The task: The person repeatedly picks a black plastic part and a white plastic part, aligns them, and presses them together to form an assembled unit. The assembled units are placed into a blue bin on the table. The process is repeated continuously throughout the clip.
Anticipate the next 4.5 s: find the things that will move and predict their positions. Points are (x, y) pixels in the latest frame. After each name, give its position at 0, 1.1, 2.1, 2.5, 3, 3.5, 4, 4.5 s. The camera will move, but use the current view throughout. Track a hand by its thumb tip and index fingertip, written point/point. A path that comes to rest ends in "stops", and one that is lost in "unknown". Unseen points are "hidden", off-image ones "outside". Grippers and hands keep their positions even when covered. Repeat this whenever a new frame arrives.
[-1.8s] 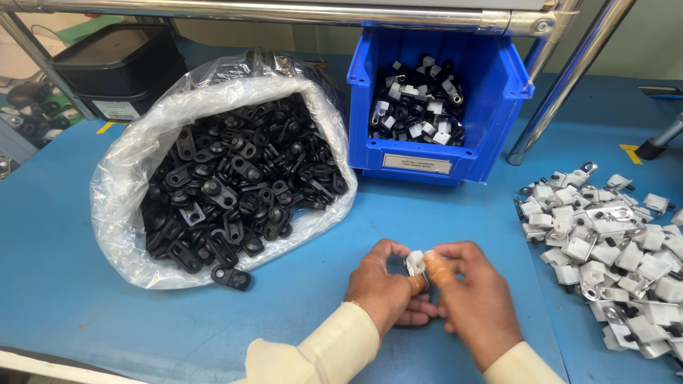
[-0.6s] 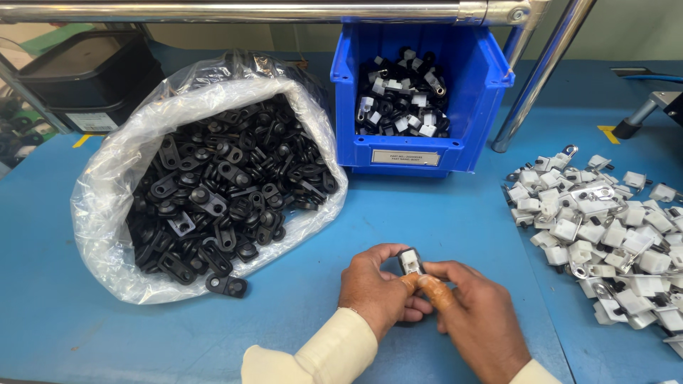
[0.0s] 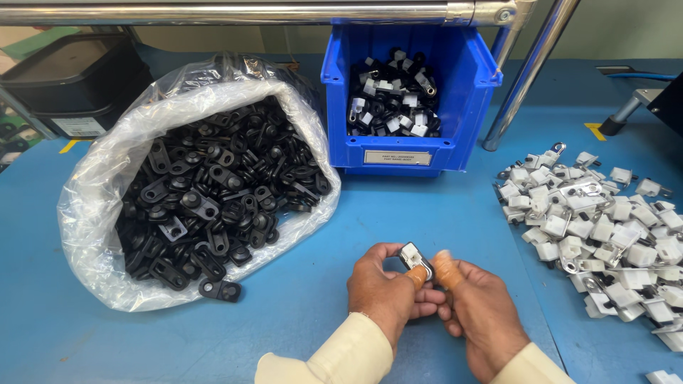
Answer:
black and white switch assembly: (415, 261) (409, 247) (411, 278) (411, 264) (393, 264) (391, 257) (391, 242) (400, 247)
left hand: (419, 269)/(406, 248) (421, 255)/(416, 242) (418, 287)/(399, 275) (398, 270)/(400, 267) (398, 265)/(391, 268) (388, 264)/(385, 260) (392, 235)/(391, 252) (392, 228)/(397, 248)
right hand: (440, 257)/(430, 276) (437, 261)/(422, 238) (427, 262)/(426, 265) (433, 243)/(419, 256) (417, 240)/(405, 255) (411, 245)/(401, 256) (411, 238)/(398, 249) (413, 239)/(408, 236)

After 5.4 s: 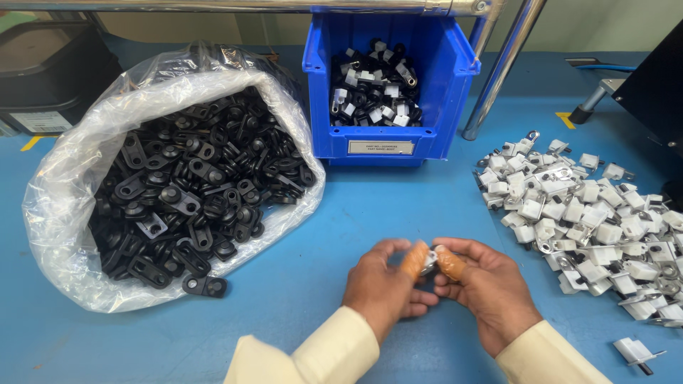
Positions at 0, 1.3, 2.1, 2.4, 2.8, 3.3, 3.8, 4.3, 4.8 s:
white plastic part with metal tab: (634, 352) hidden (536, 246) (534, 241) (534, 240) (518, 225) (487, 222) (480, 222) (472, 224)
black oval plastic cover: hidden hidden hidden (355, 175) (396, 188) (461, 241) (452, 231) (444, 236) (436, 240)
black oval plastic cover: hidden hidden hidden (373, 189) (411, 192) (401, 194) stops
black oval plastic cover: hidden hidden hidden hidden (401, 198) (354, 206) stops
left hand: (426, 255)/(413, 256) (414, 266)/(411, 260) (311, 196)/(295, 174) (367, 182)/(357, 164) (403, 199)/(399, 183) (455, 242)/(458, 224) (455, 239)/(453, 228) (447, 244)/(428, 237) (428, 237)/(431, 254)
right hand: (444, 257)/(435, 248) (621, 282)/(637, 275) (515, 262)/(523, 242) (515, 255)/(524, 237) (511, 256)/(523, 232) (496, 243)/(501, 225) (465, 244)/(471, 224) (460, 246)/(462, 224) (449, 249)/(450, 227)

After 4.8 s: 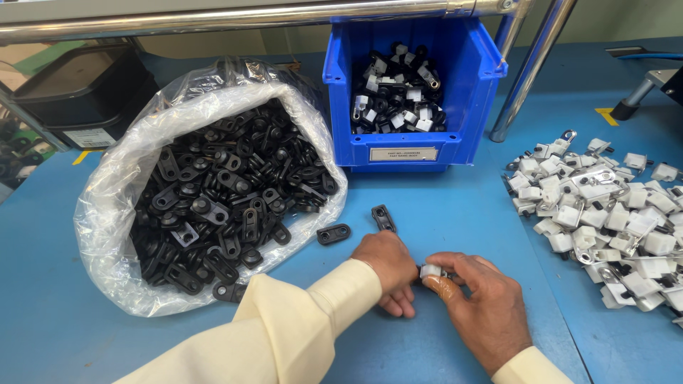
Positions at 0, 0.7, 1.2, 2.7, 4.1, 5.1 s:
white plastic part with metal tab: (431, 273) (428, 268) (431, 265) (420, 263) (393, 273) (401, 274)
black oval plastic cover: (417, 273) (418, 274) (420, 276) (409, 276) (385, 273) (396, 275)
left hand: (410, 269)/(411, 288) (423, 287)/(412, 286) (418, 296)/(420, 296) (417, 300)/(406, 268) (401, 286)/(380, 253) (412, 290)/(394, 266)
right hand: (432, 283)/(433, 259) (427, 273)/(425, 252) (439, 269)/(426, 256) (414, 259)/(419, 261) (414, 249)/(414, 269) (429, 282)/(423, 283)

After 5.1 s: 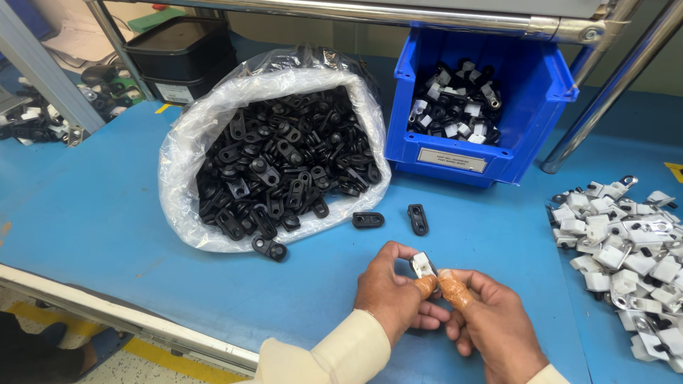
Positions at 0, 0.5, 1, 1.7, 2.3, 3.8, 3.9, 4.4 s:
white plastic part with metal tab: (423, 267) (424, 263) (443, 284) (446, 272) (442, 270) (440, 275) stops
black oval plastic cover: (417, 267) (431, 266) (435, 280) (443, 276) stops
left hand: (431, 280)/(418, 257) (437, 272)/(419, 255) (436, 279)/(420, 262) (439, 266)/(445, 275) (437, 273)/(445, 280) (438, 287)/(429, 272) (439, 288)/(431, 272) (441, 291)/(434, 277)
right hand: (447, 281)/(441, 283) (462, 262)/(445, 271) (453, 275)/(450, 284) (461, 273)/(454, 282) (470, 265)/(451, 280) (462, 269)/(452, 274) (464, 274)/(454, 275) (466, 261)/(454, 279)

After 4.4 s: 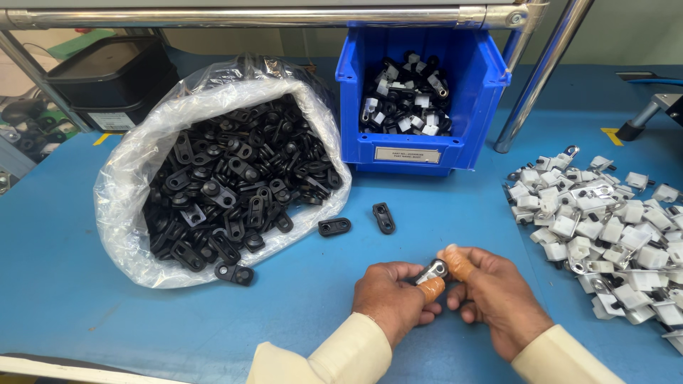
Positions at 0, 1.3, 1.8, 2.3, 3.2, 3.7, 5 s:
white plastic part with metal tab: (431, 273) (438, 273) (444, 273) (438, 270) (444, 269) (432, 290) hidden
black oval plastic cover: (432, 271) (438, 271) (443, 272) (436, 268) (442, 276) (434, 294) hidden
black oval plastic cover: (383, 218) (383, 218) (383, 218) (383, 218) (383, 218) (383, 218) (387, 312)
left hand: (433, 285)/(424, 272) (439, 283)/(425, 279) (446, 285)/(430, 277) (447, 280)/(434, 277) (446, 293)/(433, 264) (432, 311)/(420, 287) (401, 290)/(397, 286)
right hand: (452, 251)/(443, 270) (468, 250)/(458, 269) (467, 255)/(453, 262) (451, 261)/(444, 273) (468, 263)/(460, 266) (447, 280)/(443, 287) (532, 202)/(528, 188)

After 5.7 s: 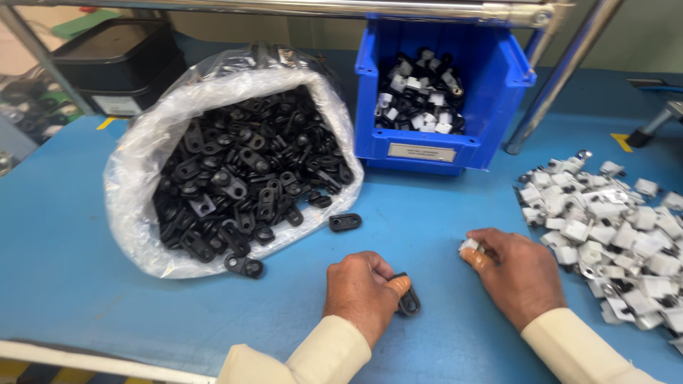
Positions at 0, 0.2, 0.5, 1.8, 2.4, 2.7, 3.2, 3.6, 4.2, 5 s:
black oval plastic cover: (406, 295) (439, 285) (456, 295) hidden (430, 279) (428, 285) (426, 284) (435, 288) (434, 289) (408, 281)
white plastic part with metal tab: (470, 247) (472, 258) (465, 276) (435, 274) (432, 265) (430, 266) (433, 267) (438, 272) (438, 275) (411, 274)
left hand: (407, 282)/(391, 282) (436, 271)/(417, 275) (446, 277)/(430, 273) (422, 279)/(407, 286) (427, 285)/(415, 291) (417, 268)/(416, 286) (425, 284)/(414, 267) (428, 292)/(440, 270) (441, 284)/(428, 296) (419, 289)/(411, 293)
right hand: (464, 251)/(476, 233) (471, 268)/(476, 251) (462, 286)/(467, 270) (428, 282)/(434, 260) (435, 267)/(430, 260) (430, 269)/(427, 258) (430, 269)/(430, 260) (438, 264)/(441, 275) (438, 266)/(441, 277) (437, 251)/(436, 273)

